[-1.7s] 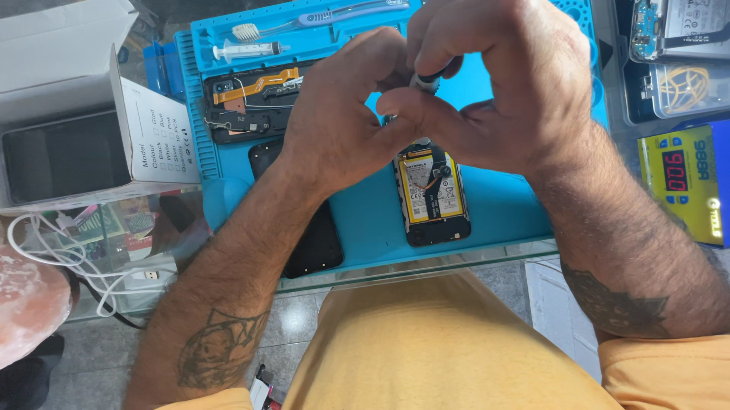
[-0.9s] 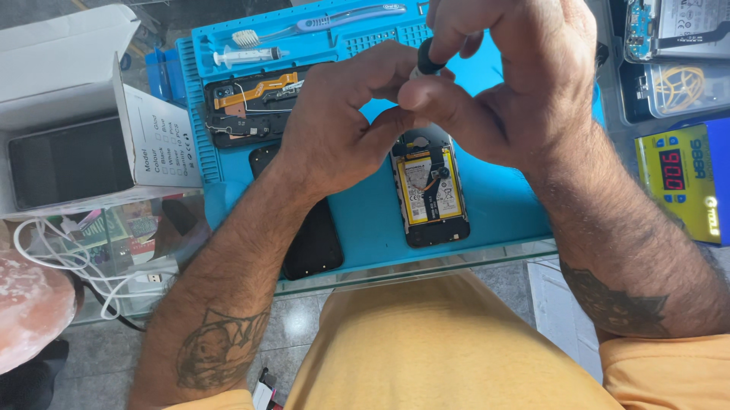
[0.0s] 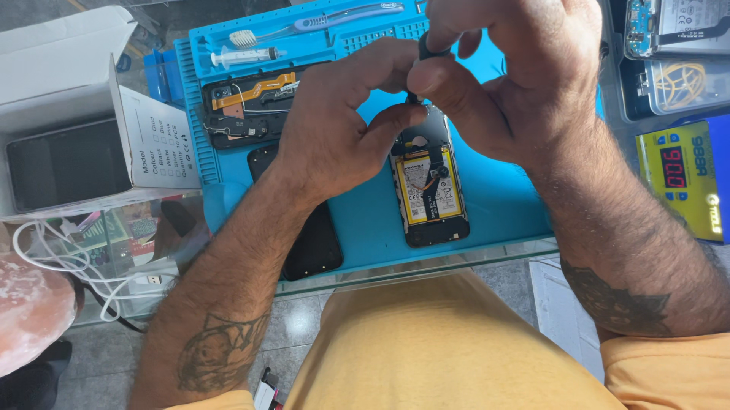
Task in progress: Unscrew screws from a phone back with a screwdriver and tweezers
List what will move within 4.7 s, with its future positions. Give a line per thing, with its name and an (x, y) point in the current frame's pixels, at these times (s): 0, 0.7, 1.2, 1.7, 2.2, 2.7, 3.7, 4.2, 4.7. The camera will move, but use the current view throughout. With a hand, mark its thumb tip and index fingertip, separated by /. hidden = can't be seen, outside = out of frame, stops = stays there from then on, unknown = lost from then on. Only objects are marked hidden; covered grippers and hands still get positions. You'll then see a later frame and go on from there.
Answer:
left hand: (422, 109)/(432, 66) (446, 121)/(405, 91) (448, 124)/(406, 84) (436, 111)/(421, 60) (421, 105)/(430, 74) (427, 112)/(417, 87) (444, 121)/(405, 64) (421, 110)/(414, 97) (419, 98)/(419, 81)
right hand: (421, 65)/(442, 48) (410, 65)/(435, 51) (409, 64)/(434, 47) (408, 57)/(435, 45) (408, 50)/(433, 45) (404, 58)/(431, 45) (399, 64)/(430, 48) (400, 66)/(427, 48) (406, 83)/(441, 25)

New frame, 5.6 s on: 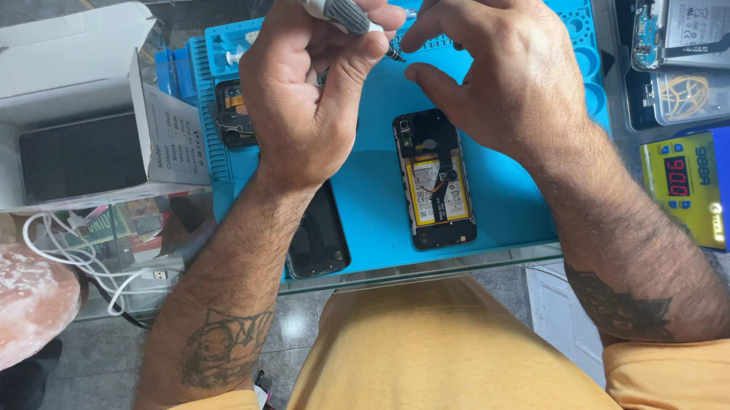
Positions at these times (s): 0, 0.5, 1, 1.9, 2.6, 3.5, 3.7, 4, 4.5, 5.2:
black and white precision screwdriver: (348, 16) (348, 15) (346, 12) (347, 3) (354, 5) (482, 94) (482, 91) (484, 88) (484, 85) (494, 71)
left hand: (377, 34)/(373, 14) (380, 33)/(375, 15) (387, 35)/(382, 10) (384, 30)/(379, 1) (392, 35)/(387, 10) (464, 113)/(474, 99) (461, 116)/(477, 82) (462, 116)/(478, 88) (453, 112)/(474, 84) (464, 105)/(491, 80)
right hand: (410, 69)/(417, 42) (409, 66)/(417, 54) outside (497, 24)/(493, 14) (502, 17)/(500, 6) (459, 99)/(481, 55) (457, 92)/(484, 51) (459, 90)/(484, 47) (461, 88)/(486, 41) (454, 85)/(513, 15)

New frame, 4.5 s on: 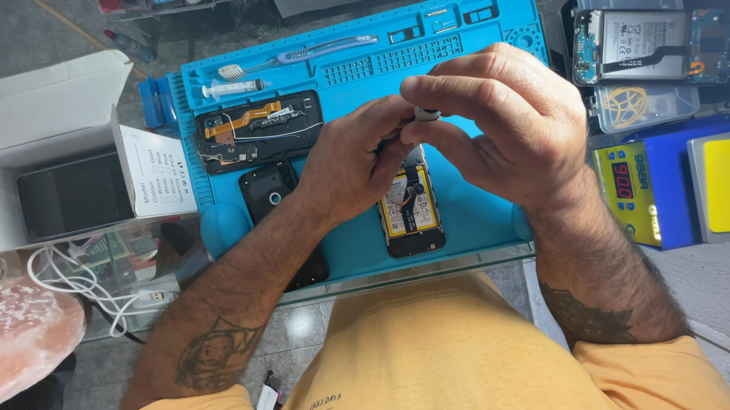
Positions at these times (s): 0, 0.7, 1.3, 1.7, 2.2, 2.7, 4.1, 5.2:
black and white precision screwdriver: (425, 115) (434, 102) (423, 114) (424, 106) (424, 100) (424, 100) (429, 99) (422, 99)
left hand: (407, 135)/(423, 109) (416, 128)/(437, 106) (428, 132)/(424, 109) (424, 132)/(425, 111) (427, 129)/(427, 102) (425, 127)/(423, 103) stops
right hand: (399, 125)/(414, 86) (394, 120)/(437, 60) (397, 140)/(406, 92) (441, 96)/(409, 81) (438, 93)/(419, 59) (412, 114)/(422, 64) (408, 105)/(414, 69) (442, 89)/(398, 72)

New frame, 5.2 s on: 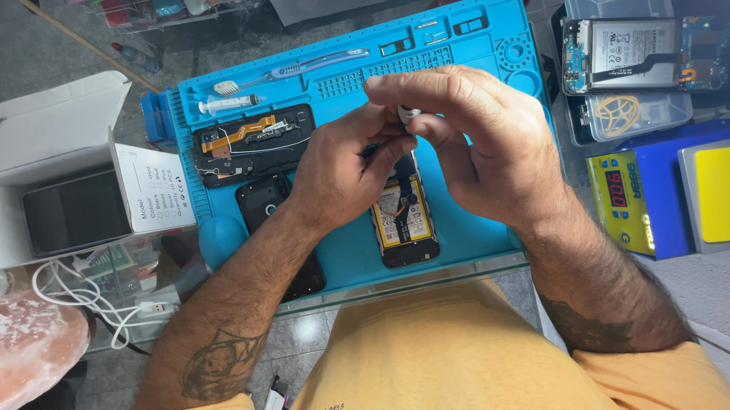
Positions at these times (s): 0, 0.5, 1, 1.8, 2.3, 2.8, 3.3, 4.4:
black and white precision screwdriver: (408, 115) (326, 79) (260, 64) (263, 63) (270, 65) (276, 65) (280, 66) (398, 127)
left hand: (410, 140)/(412, 125) (359, 100)/(371, 88) (295, 85)/(309, 59) (303, 85)/(316, 63) (309, 90)/(319, 66) (314, 92)/(325, 69) (316, 95)/(328, 69) (403, 175)/(380, 150)
right hand: (426, 108)/(381, 92) (447, 58)/(441, 41) (379, 106)/(390, 90) (475, 17)/(486, 31) (469, 46)/(473, 39) (462, 52)/(464, 47) (464, 55)/(464, 50) (385, 204)/(397, 82)

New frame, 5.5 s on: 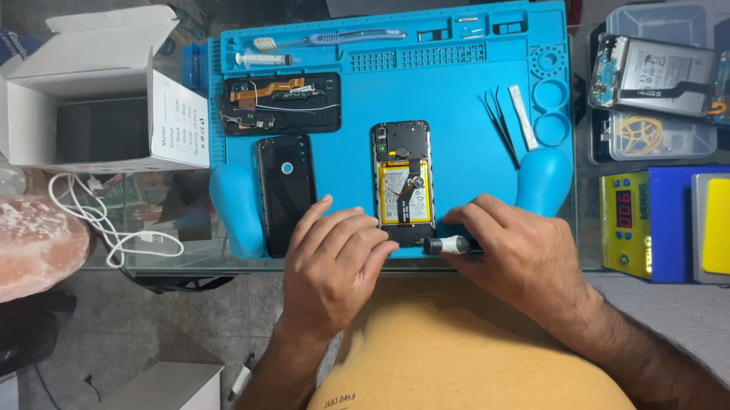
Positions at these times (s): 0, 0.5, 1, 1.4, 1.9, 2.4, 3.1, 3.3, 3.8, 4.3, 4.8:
black and white precision screwdriver: (468, 245) (450, 245) (541, 321) (590, 311) (523, 276) (489, 242) (479, 246) (478, 246) (478, 245) (477, 246) (480, 228)
right hand: (446, 243)/(452, 221) (425, 225)/(449, 218) (508, 295)/(518, 289) (594, 360)/(573, 279) (490, 299)/(509, 263) (497, 243)/(474, 238) (466, 246)/(468, 245) (465, 246)/(465, 245) (466, 244)/(464, 243) (466, 240)/(463, 243) (476, 231)/(469, 222)

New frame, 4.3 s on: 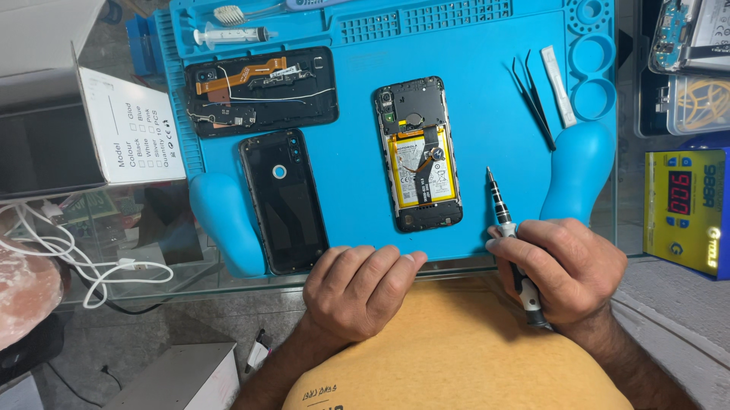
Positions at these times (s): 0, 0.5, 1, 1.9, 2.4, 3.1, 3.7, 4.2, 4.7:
black and white precision screwdriver: (513, 251) (515, 229) (517, 216) (512, 195) (512, 184) (506, 176) (506, 176) (506, 176) (500, 178)
left hand: (428, 254)/(411, 261) (429, 255)/(410, 263) (430, 257)/(408, 265) (430, 257)/(409, 265) (422, 245)/(404, 246) (415, 230)/(396, 232) (422, 232)/(384, 228) (419, 232)/(389, 221) (420, 234)/(391, 228)
right hand: (496, 239)/(492, 242) (506, 227)/(499, 219) (521, 229)/(494, 209) (478, 228)/(485, 196) (492, 211)/(485, 195) (472, 209)/(470, 204) (472, 218)/(469, 210) (460, 216)/(483, 192) (477, 217)/(472, 201)

